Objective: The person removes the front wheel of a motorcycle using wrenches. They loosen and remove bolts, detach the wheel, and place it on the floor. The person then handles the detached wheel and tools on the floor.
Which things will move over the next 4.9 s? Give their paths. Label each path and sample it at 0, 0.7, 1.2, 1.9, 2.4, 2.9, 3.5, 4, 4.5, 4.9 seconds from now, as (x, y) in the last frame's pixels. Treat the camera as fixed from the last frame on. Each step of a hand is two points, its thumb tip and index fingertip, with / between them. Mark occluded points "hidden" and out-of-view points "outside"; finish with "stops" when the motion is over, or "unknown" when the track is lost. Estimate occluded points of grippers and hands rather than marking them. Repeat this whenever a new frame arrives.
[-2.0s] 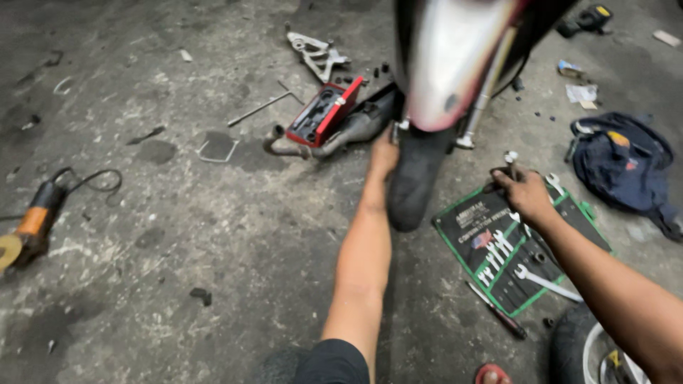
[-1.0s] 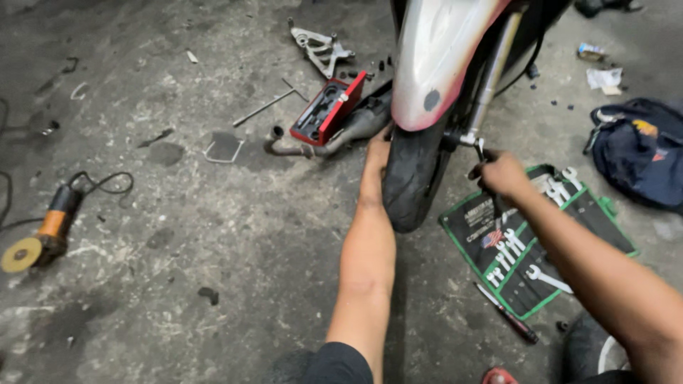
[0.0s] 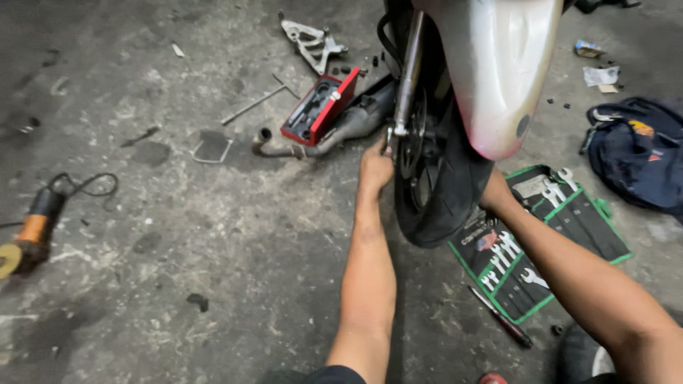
motorcycle front wheel with black tire: (440, 176) (429, 184) (422, 184) (439, 195) (428, 185) (423, 183) (419, 191) (413, 186) (416, 192) (424, 185)
smaller silver combination wrench: (387, 144) (375, 155) (378, 150) (393, 150) (391, 146) (382, 143) stops
larger silver combination wrench: hidden hidden (457, 178) (465, 171) (473, 165) (469, 175) (486, 178) (471, 168) (466, 173) (468, 176)
left hand: (391, 141)/(388, 123) (381, 160)/(376, 140) (388, 144)/(378, 129) (399, 150)/(398, 145) (396, 141)/(395, 131) (391, 127)/(384, 128) (388, 135)/(383, 135) stops
right hand: (451, 176)/(456, 156) (420, 150)/(419, 147) (437, 186)/(440, 193) (473, 161)/(484, 155) (467, 146)/(474, 133) (469, 168)/(458, 194) (477, 176)/(479, 170) (463, 157)/(479, 132) (457, 165)/(467, 151) (465, 169)/(458, 188)

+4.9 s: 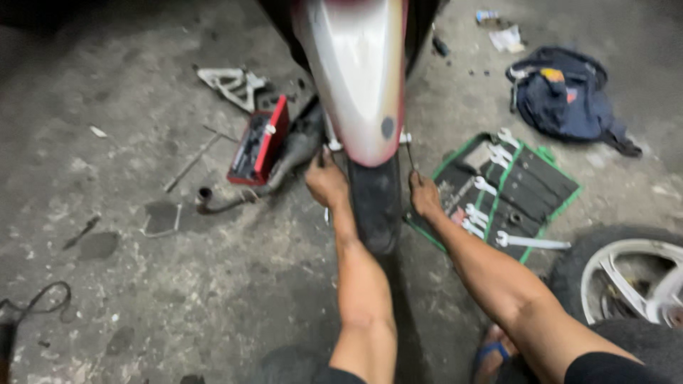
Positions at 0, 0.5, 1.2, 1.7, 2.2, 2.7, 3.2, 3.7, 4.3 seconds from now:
motorcycle front wheel with black tire: (376, 183) (367, 189) (357, 201) (361, 198) (378, 195) (385, 180) (368, 191) (378, 188) (386, 208)
smaller silver combination wrench: (323, 158) (319, 160) (316, 162) (314, 164) (322, 160) (328, 162) (325, 161) (326, 162) (326, 174)
larger silver combination wrench: (412, 162) (410, 165) (405, 164) (409, 164) (415, 163) (429, 156) (414, 161) (417, 162) hidden
left hand: (326, 146)/(319, 147) (325, 144)/(318, 147) (316, 159)/(320, 155) (322, 146)/(317, 144) (327, 144)/(321, 144) (331, 156)/(323, 143) (330, 159)/(319, 139) (331, 160)/(320, 142) (331, 168)/(318, 157)
right hand: (406, 157)/(408, 176) (401, 158)/(400, 179) (398, 154)/(402, 138) (407, 159)/(405, 171) (420, 152)/(414, 171) (413, 140)/(409, 135) (404, 160)/(404, 164) (407, 164)/(407, 168) (403, 173)/(392, 168)

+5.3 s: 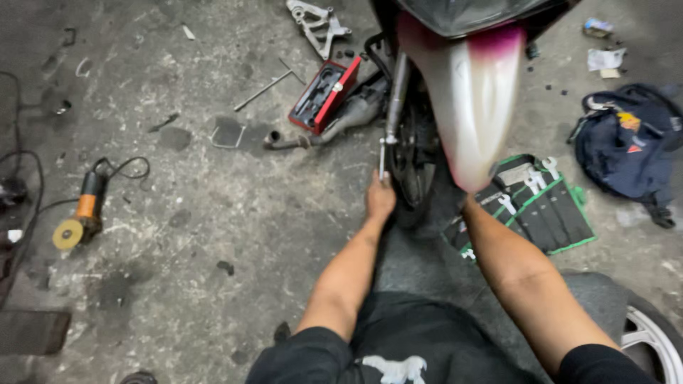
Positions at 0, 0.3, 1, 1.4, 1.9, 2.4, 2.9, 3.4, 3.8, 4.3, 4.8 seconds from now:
motorcycle front wheel with black tire: (422, 176) (430, 168) (427, 164) (426, 165) (432, 175) (429, 172) (417, 191) (406, 226) (411, 230) (411, 226) (410, 223)
smaller silver combination wrench: (382, 162) (387, 164) (384, 169) (384, 170) (387, 176) (384, 170) (379, 144) (373, 139) (373, 145) (378, 162) (379, 165)
left hand: (389, 159)/(377, 149) (393, 167)/(384, 171) (388, 175)/(382, 178) (389, 179)/(383, 185) (393, 187)/(385, 190) (392, 180)/(382, 183) (384, 126)/(366, 128) (383, 125)/(362, 126) (382, 128)/(362, 129) (377, 148)/(380, 177) (377, 167)/(380, 181)
right hand: (446, 154)/(431, 170) (450, 149)/(433, 165) (441, 148)/(426, 163) (448, 150)/(433, 164) (452, 158)/(439, 169) (454, 145)/(440, 156) (456, 150)/(443, 158) (458, 143)/(446, 151) (444, 156)/(432, 157) (437, 169)/(432, 165) (436, 174)/(430, 174)

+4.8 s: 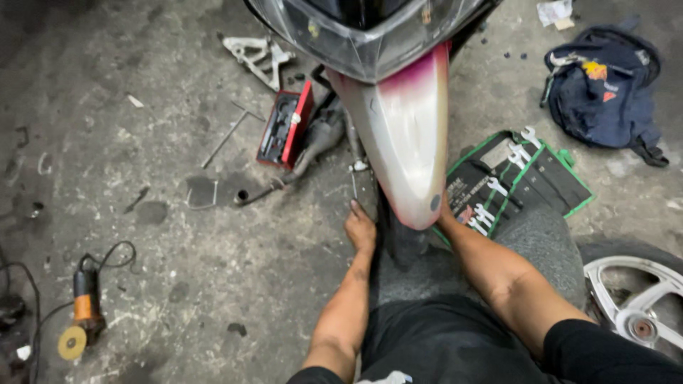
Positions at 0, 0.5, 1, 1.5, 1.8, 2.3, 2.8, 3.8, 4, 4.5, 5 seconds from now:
smaller silver combination wrench: (353, 188) (353, 190) (353, 202) (353, 202) (353, 202) (345, 181) (343, 173) (353, 180) stops
larger silver combination wrench: hidden hidden (423, 170) (429, 183) hidden hidden hidden hidden hidden hidden hidden
left hand: (352, 191)/(361, 200) (359, 207)/(349, 200) (424, 230)/(371, 192) (430, 233)/(376, 199) (433, 233)/(377, 199) (356, 172)/(346, 165) (354, 158)/(356, 167) (354, 180)/(355, 190) stops
right hand: (414, 177)/(409, 177) (424, 168)/(414, 176) (425, 163)/(421, 184) (429, 165)/(425, 188) (427, 166)/(425, 179) (420, 170)/(415, 190) (418, 176)/(415, 194) (440, 162)/(421, 155) (437, 164)/(419, 156) (417, 190)/(421, 190) (410, 193)/(417, 188)

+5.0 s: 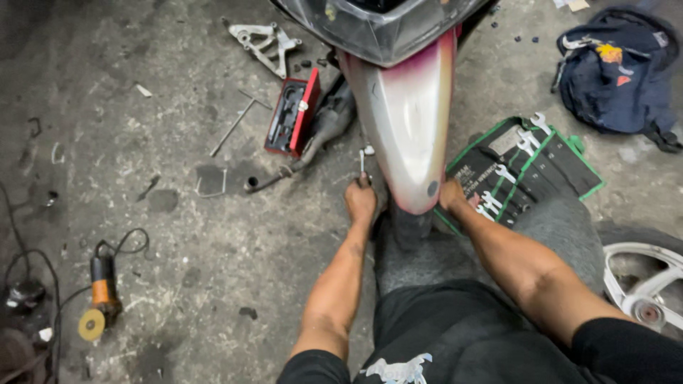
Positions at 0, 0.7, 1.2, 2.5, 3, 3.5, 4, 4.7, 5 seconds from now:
motorcycle front wheel with black tire: (411, 222) (411, 222) (406, 214) (399, 198) (392, 162) (395, 161) (413, 185) (408, 168) (405, 182)
smaller silver combination wrench: (363, 169) (454, 254) (509, 175) (518, 179) (509, 177) (507, 175) hidden hidden hidden
larger silver combination wrench: hidden (472, 235) (514, 140) (532, 156) (518, 153) (515, 153) (508, 153) (511, 158) (495, 155)
left hand: (363, 166)/(365, 177) (444, 267)/(436, 252) (416, 172)/(388, 138) (365, 203)/(381, 198) (332, 205)/(348, 189) (330, 208)/(348, 190) (393, 208)/(367, 185) (373, 179)/(362, 154) (355, 222)/(348, 209)
right hand: (418, 179)/(425, 174) (473, 235)/(458, 225) (488, 155)/(481, 169) (509, 149)/(499, 162) (500, 151)/(491, 165) (495, 152)/(487, 167) (490, 151)/(482, 165) (492, 155)/(488, 167) (477, 154)/(474, 168)

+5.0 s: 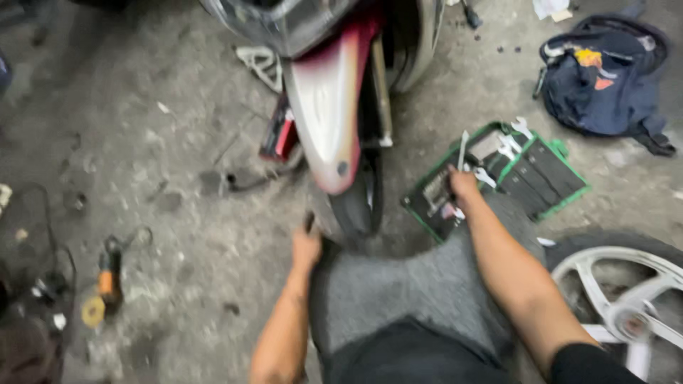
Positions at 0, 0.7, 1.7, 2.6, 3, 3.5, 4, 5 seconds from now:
motorcycle front wheel with black tire: (359, 176) (345, 139) (347, 131) (340, 139) (360, 122) stops
smaller silver combination wrench: hidden hidden (420, 174) (416, 190) (367, 189) (358, 190) (360, 184) (353, 180)
larger silver combination wrench: (462, 156) (461, 151) (436, 149) (441, 168) (384, 182) (369, 188) (370, 181) (362, 180)
left hand: (321, 219)/(318, 207) (267, 192)/(285, 178) (255, 209)/(264, 209) (256, 256)/(268, 254) (313, 257)/(316, 263) (359, 191)/(333, 193) (353, 197)/(337, 207) (342, 204)/(330, 211)
right hand: (443, 154)/(444, 169) (444, 150)/(439, 162) (433, 145)/(411, 158) (428, 171)/(418, 173) (369, 185)/(362, 189) (357, 193)/(349, 194) (360, 183)/(350, 187) (352, 179)/(341, 172)

